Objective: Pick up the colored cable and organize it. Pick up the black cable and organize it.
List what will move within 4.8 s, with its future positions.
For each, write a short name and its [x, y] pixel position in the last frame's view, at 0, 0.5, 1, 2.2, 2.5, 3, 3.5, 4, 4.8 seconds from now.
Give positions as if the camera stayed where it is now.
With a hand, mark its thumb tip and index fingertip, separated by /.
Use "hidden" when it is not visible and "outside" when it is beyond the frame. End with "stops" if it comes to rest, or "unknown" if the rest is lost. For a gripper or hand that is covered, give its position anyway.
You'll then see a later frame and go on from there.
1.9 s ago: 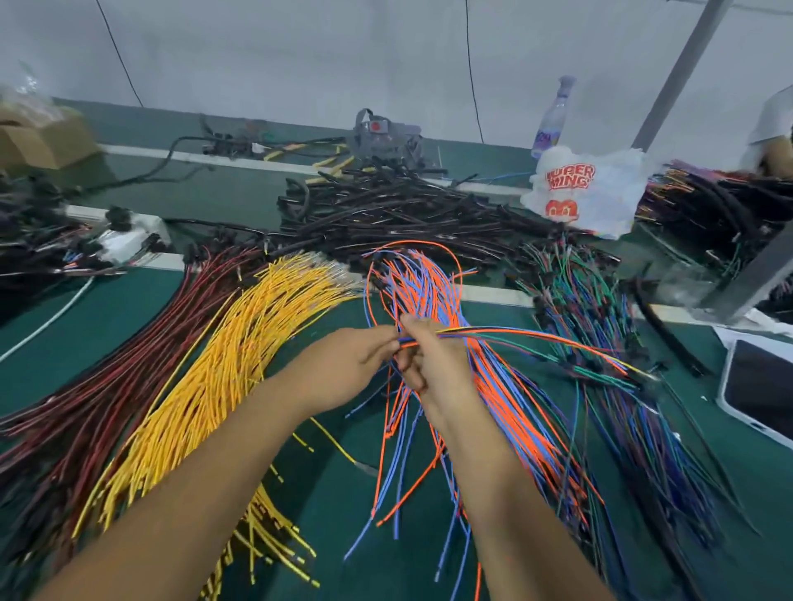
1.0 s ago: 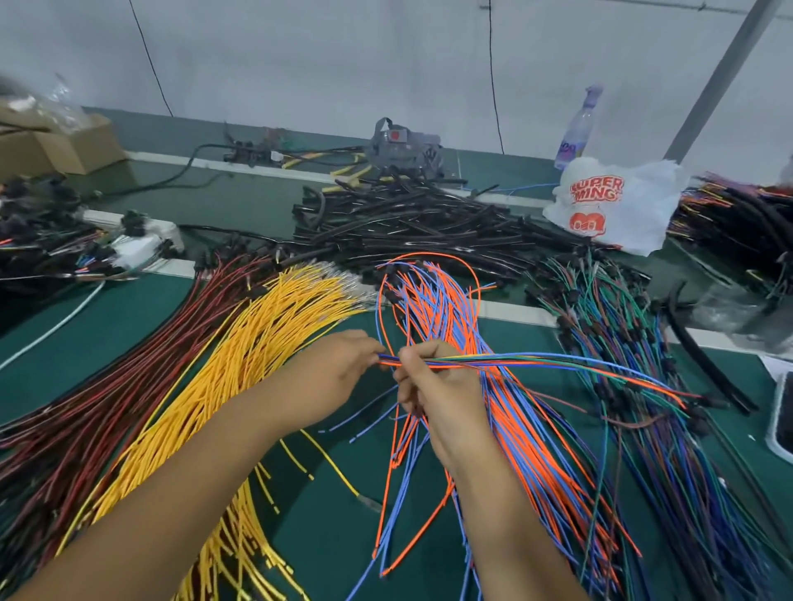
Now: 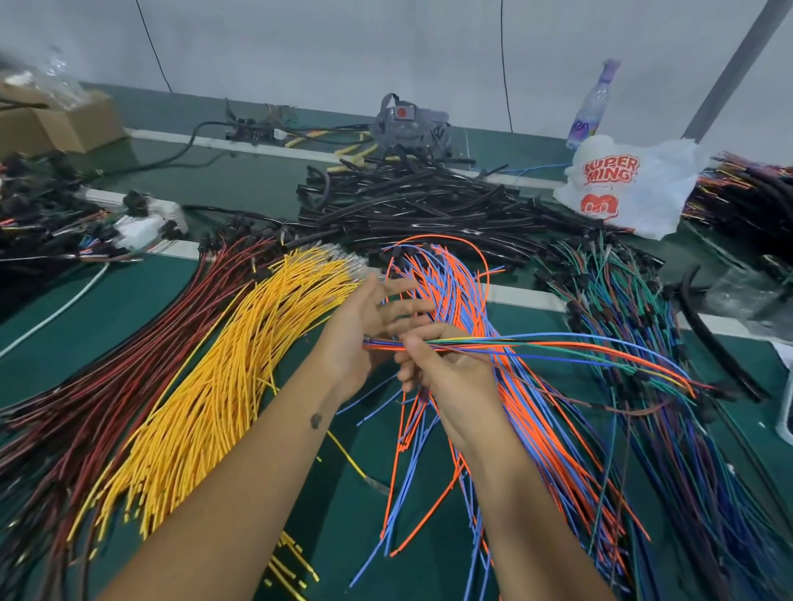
multicolored wire bundle: [533, 346] [543, 346] [544, 342] [579, 343] [549, 334] [538, 336] [546, 340] stops
black cable sleeve: hidden hidden [340, 220] [248, 344] [243, 354] [278, 342] [267, 355] [253, 343] [258, 345]
left hand: [375, 269]/[419, 284] [327, 237]/[345, 226] [302, 229]/[309, 222] [370, 328]/[363, 299] [365, 314]/[351, 306] [381, 324]/[384, 327] [390, 326]/[380, 302] [376, 327]/[378, 321] [383, 333]/[394, 314]
right hand: [404, 335]/[402, 338] [421, 328]/[419, 332] [415, 324]/[416, 327] [443, 308]/[440, 319] [431, 315]/[427, 323] [408, 321]/[406, 328] [406, 326]/[405, 332] [415, 317]/[415, 321] [405, 322]/[406, 325]

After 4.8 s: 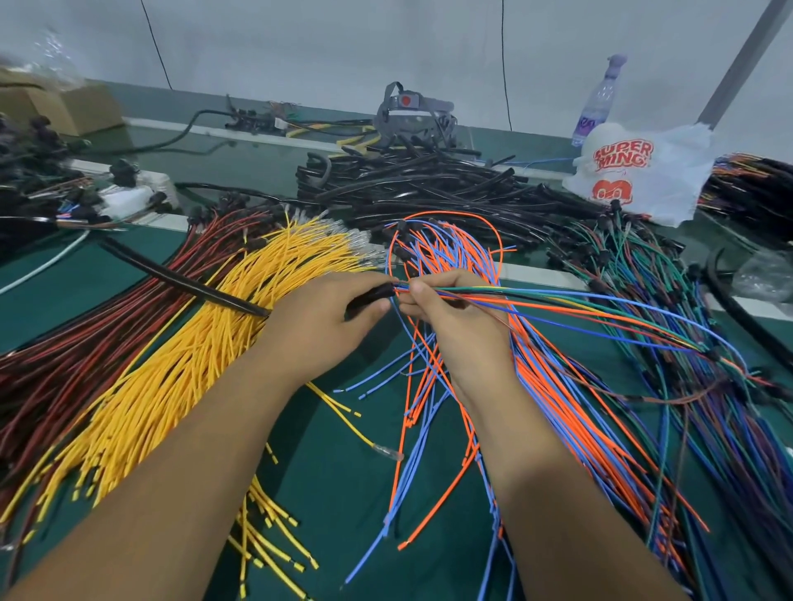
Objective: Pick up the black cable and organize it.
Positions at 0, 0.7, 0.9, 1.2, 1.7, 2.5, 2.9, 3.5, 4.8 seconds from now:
multicolored wire bundle: [576, 304] [576, 299] [575, 301] [574, 306] [569, 314] [570, 309] [572, 307] [566, 313] [518, 283]
black cable sleeve: [245, 307] [250, 306] [243, 307] [238, 310] [224, 315] [225, 325] [223, 319] [223, 333] [220, 332]
left hand: [388, 299]/[400, 278] [393, 297]/[406, 276] [396, 285]/[405, 290] [393, 285]/[396, 297] [394, 288]/[385, 299] [394, 308]/[390, 311] [405, 327]/[391, 327] [388, 315]/[373, 319] [403, 312]/[375, 321]
right hand: [413, 287]/[414, 287] [414, 288]/[416, 289] [410, 287]/[412, 285] [409, 295]/[407, 290] [399, 303]/[398, 307] [458, 258]/[412, 299] [433, 269]/[418, 295] [420, 273]/[424, 290] [443, 261]/[402, 266]

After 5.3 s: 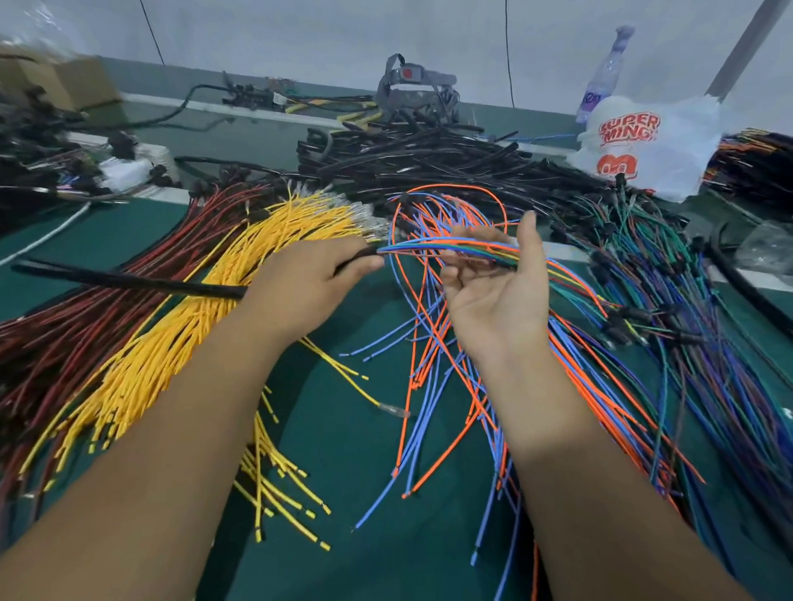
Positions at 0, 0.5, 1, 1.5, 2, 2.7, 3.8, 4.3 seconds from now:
multicolored wire bundle: [458, 245] [459, 258] [442, 251] [452, 262] [461, 251] [453, 263] [444, 244] [430, 252]
black cable sleeve: [204, 289] [218, 301] [212, 301] [232, 298] [221, 296] [212, 296] [205, 309] [202, 306]
left hand: [375, 253]/[352, 276] [420, 278]/[399, 273] [397, 254]/[369, 289] [417, 281]/[376, 297] [401, 265]/[358, 292] [402, 274]/[368, 291] [385, 258]/[389, 249] [374, 260]/[391, 246]

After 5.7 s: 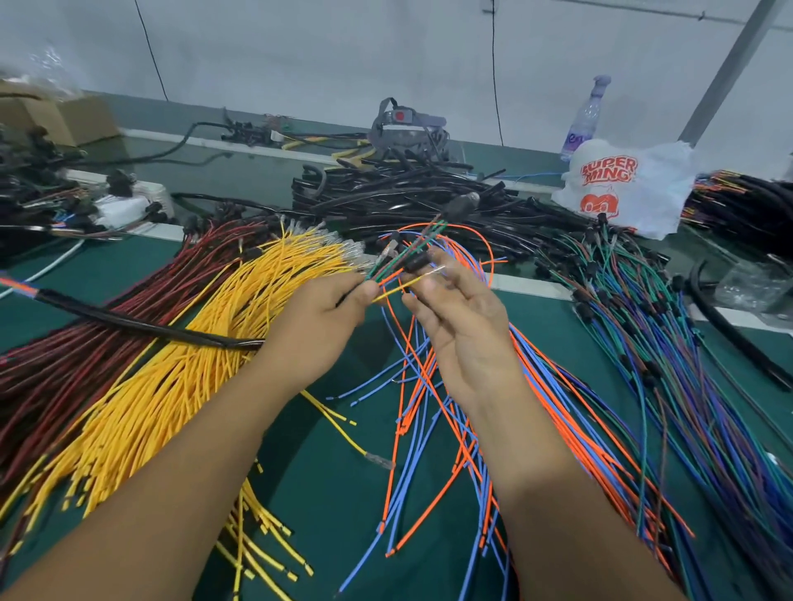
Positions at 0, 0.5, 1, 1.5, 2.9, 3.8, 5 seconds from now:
multicolored wire bundle: [399, 263] [405, 275] [404, 264] [402, 271] [411, 288] [410, 282] [428, 297]
black cable sleeve: [204, 338] [197, 341] [200, 343] [198, 343] [184, 359] [183, 359] [215, 360]
left hand: [372, 281]/[364, 317] [384, 292]/[362, 325] [377, 283]/[369, 310] [377, 284]/[371, 316] [373, 301]/[375, 297] [377, 296]/[372, 279] [393, 307]/[359, 318]
right hand: [424, 279]/[427, 259] [423, 287]/[425, 285] [424, 283]/[418, 284] [426, 285]/[428, 281] [440, 271]/[439, 276] [416, 279]/[417, 275] [430, 279]/[416, 269]

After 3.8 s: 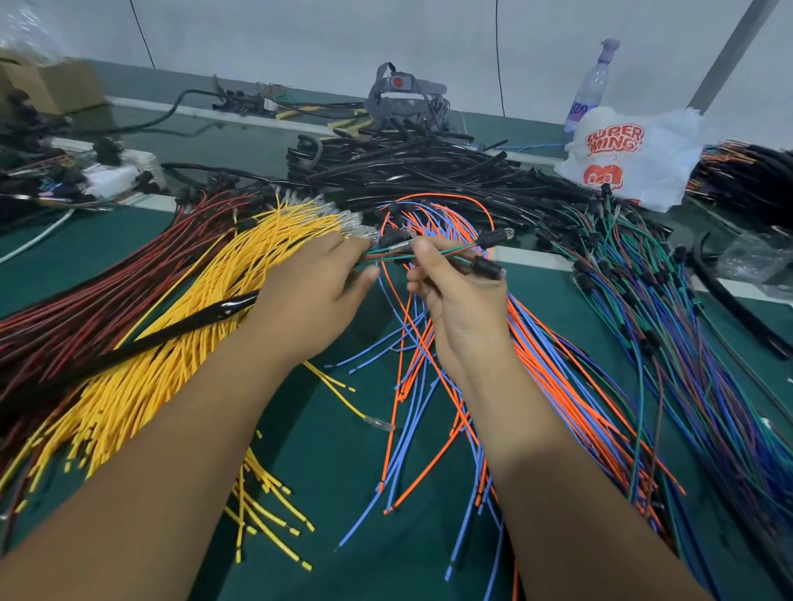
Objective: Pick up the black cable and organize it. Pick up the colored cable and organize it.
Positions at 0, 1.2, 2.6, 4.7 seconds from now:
multicolored wire bundle: [409, 250] [427, 265] outside hidden
black cable sleeve: [180, 327] [211, 328] outside hidden
left hand: [375, 265]/[370, 247] [391, 274]/[357, 288] outside [364, 255]/[371, 270]
right hand: [415, 247]/[416, 241] [430, 247]/[415, 236] [133, 182]/[122, 190] [472, 214]/[445, 205]

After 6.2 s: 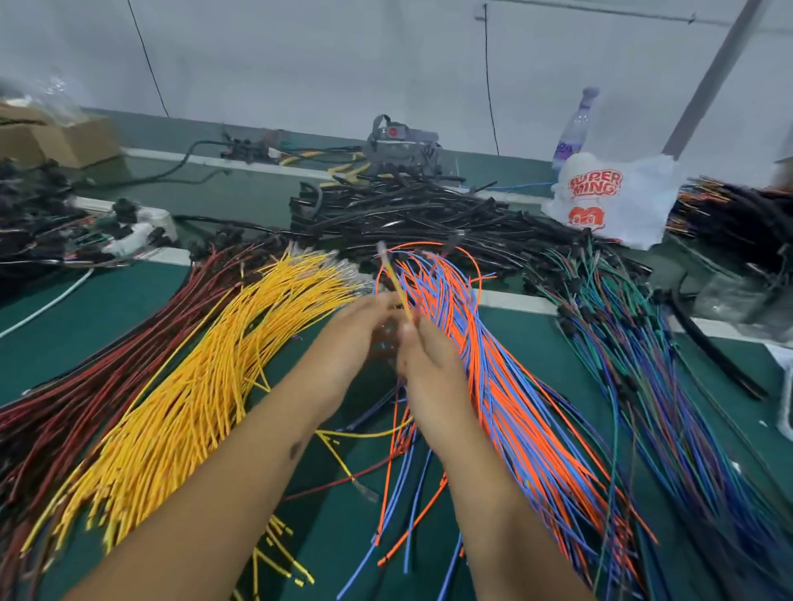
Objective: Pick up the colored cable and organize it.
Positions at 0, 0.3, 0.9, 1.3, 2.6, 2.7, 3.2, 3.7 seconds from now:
red, yellow, orange and blue wire bunch: [403, 415] [403, 433] [384, 422] [385, 422] [367, 371] [366, 363] [331, 360] [447, 456]
left hand: [389, 300]/[414, 304] [382, 302]/[415, 310] [308, 298]/[324, 301] [330, 301]/[349, 312] [346, 230]/[372, 231] [351, 213]/[377, 215] [328, 196]/[331, 205] [440, 304]/[447, 313]
right hand: [398, 325]/[376, 325] [378, 334]/[360, 362] [377, 347]/[366, 350] [398, 349]/[378, 329] [350, 316]/[338, 325] [356, 307]/[348, 331] [354, 432]/[320, 441] [577, 346]/[578, 354]

